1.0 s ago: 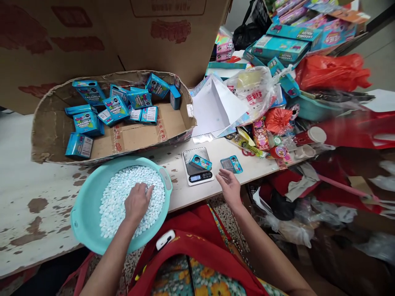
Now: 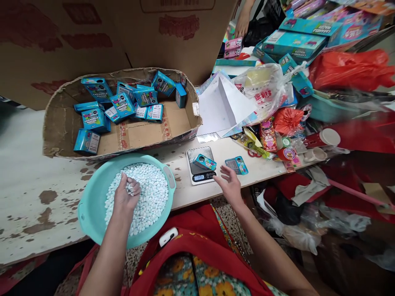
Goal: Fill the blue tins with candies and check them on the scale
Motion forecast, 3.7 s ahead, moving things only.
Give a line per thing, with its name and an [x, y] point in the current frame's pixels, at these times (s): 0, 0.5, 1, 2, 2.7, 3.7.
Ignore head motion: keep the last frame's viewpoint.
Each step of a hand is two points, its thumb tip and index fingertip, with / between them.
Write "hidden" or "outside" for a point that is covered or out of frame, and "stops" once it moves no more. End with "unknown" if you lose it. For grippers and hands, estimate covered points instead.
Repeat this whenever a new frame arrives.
blue candy tin: [205, 163] [168, 177] [160, 180] [204, 160] [204, 160] [194, 160]
left hand: [127, 172]/[130, 180] [124, 159]/[137, 173] [111, 160]/[127, 174] [133, 177]/[133, 181] [121, 170]/[126, 179] [145, 170]/[151, 170]
right hand: [214, 175]/[221, 165] [164, 185]/[163, 172] [156, 188]/[156, 174] [234, 166]/[245, 161] [235, 166]/[242, 163] [196, 166]/[201, 159]

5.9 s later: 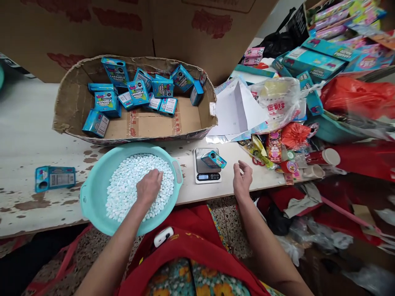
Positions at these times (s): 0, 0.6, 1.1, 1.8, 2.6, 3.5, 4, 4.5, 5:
blue candy tin: [214, 160] [214, 160] [179, 176] [197, 171] [214, 160] stops
blue candy tin: [96, 123] [96, 123] [96, 123] [96, 123] [108, 121] [166, 171] [169, 187] [153, 193] [139, 201]
left hand: [163, 173]/[160, 177] [141, 165]/[145, 171] [136, 155]/[145, 171] [139, 169]/[137, 166] [106, 133]/[93, 121] [147, 188]/[142, 180] [143, 168]/[140, 169] [109, 176]/[119, 179] [95, 178]/[107, 178]
right hand: [237, 165]/[239, 161] [234, 164]/[234, 159] [178, 184]/[181, 172] [197, 175]/[202, 165] [209, 172]/[226, 160] [168, 183]/[172, 171] [168, 194]/[175, 182] [152, 199]/[155, 186] [138, 207]/[138, 194]

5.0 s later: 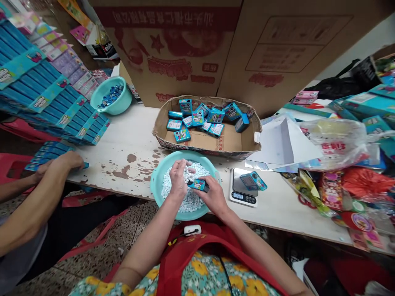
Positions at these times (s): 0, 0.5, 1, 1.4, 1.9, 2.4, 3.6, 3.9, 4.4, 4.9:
blue candy tin: [197, 184] [204, 183] [214, 184] [205, 185] [210, 185] [223, 176] [197, 178] [198, 176] [201, 180] [204, 179]
left hand: [184, 160]/[186, 163] [186, 159]/[189, 164] [201, 163]/[201, 166] [196, 165]/[197, 169] [197, 166]/[198, 168] [204, 177]/[203, 175] [184, 160]/[184, 161] [187, 158]/[186, 159] [190, 159]/[188, 161] [194, 157]/[192, 161]
right hand: [195, 188]/[198, 180] [200, 188]/[202, 178] [210, 188]/[212, 180] [202, 188]/[206, 181] [207, 188]/[210, 181] [219, 183]/[223, 174] [194, 182]/[196, 175] [195, 180]/[198, 173] [197, 182]/[200, 175] [200, 182]/[202, 174]

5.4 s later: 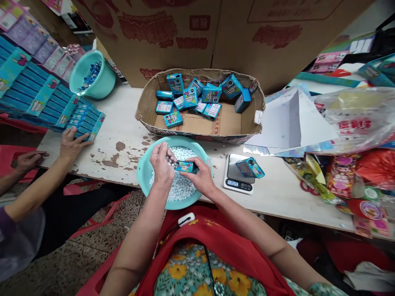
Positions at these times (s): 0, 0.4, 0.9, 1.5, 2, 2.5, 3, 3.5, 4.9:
blue candy tin: [250, 169] [250, 169] [250, 169] [250, 169] [250, 169] [250, 169] [250, 169] [250, 169] [127, 138]
blue candy tin: [185, 167] [192, 170] [253, 187] [263, 200] [276, 216] [270, 213] [267, 212] [274, 217] [252, 166]
left hand: [168, 143]/[166, 149] [161, 147]/[161, 150] [188, 155]/[185, 151] [233, 155]/[231, 154] [256, 159]/[261, 162] [223, 156]/[218, 152] [196, 166]/[190, 162] [209, 167]/[210, 169] [141, 129]/[134, 121]
right hand: [181, 171]/[185, 162] [190, 175]/[195, 164] [257, 197]/[269, 187] [270, 203]/[276, 197] [284, 219]/[291, 215] [277, 215]/[285, 212] [273, 214]/[282, 210] [284, 221]/[290, 217] [225, 153]/[220, 147]

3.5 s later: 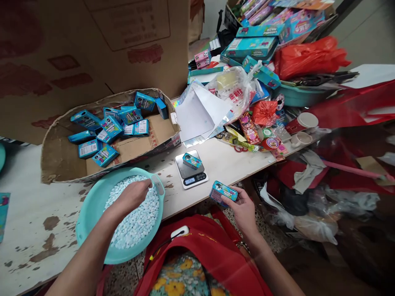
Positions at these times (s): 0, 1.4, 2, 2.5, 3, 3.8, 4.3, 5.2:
blue candy tin: [191, 161] [50, 213] [48, 219] stops
blue candy tin: [223, 194] [194, 161] stops
blue candy tin: [105, 155] [105, 155] [111, 155] [85, 191] [149, 205] [193, 196] [209, 191] [217, 187]
left hand: [150, 190]/[154, 189] [51, 198]/[35, 194] [115, 161]/[105, 150] [86, 198]/[85, 181] [131, 201]/[132, 196] [134, 205]/[135, 202] [172, 166]/[172, 166] [184, 151]/[188, 150]
right hand: [223, 196]/[228, 188] [166, 164]/[161, 160] unknown

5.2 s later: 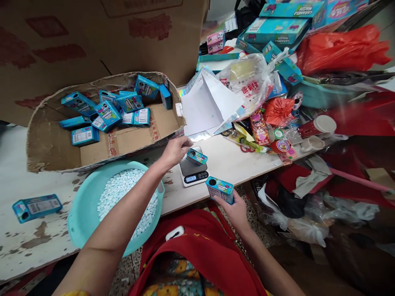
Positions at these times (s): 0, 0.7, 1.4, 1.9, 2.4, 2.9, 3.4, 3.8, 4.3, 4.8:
blue candy tin: [196, 157] [196, 157] [196, 157] [196, 157] [196, 157] [196, 157] [196, 157] [196, 157] [200, 157] [32, 224]
blue candy tin: [220, 190] [224, 194] [226, 193] [218, 192] [229, 193] [226, 192] [223, 192] [223, 194] [227, 193] [189, 189]
left hand: [188, 148]/[192, 147] [178, 154]/[179, 153] [140, 193]/[139, 192] [149, 179]/[150, 178] [190, 153]/[195, 154] [172, 154]/[173, 154] [133, 189]/[133, 188] [189, 156]/[195, 157] [196, 161]/[201, 153] [35, 227]/[7, 234]
right hand: [216, 196]/[220, 189] [220, 199]/[223, 194] [222, 197]/[224, 194] [214, 196]/[217, 191] [225, 198]/[226, 194] [223, 196]/[224, 192] [220, 196]/[222, 192] [220, 199]/[221, 194] [222, 199]/[224, 191] [189, 189]/[191, 181]

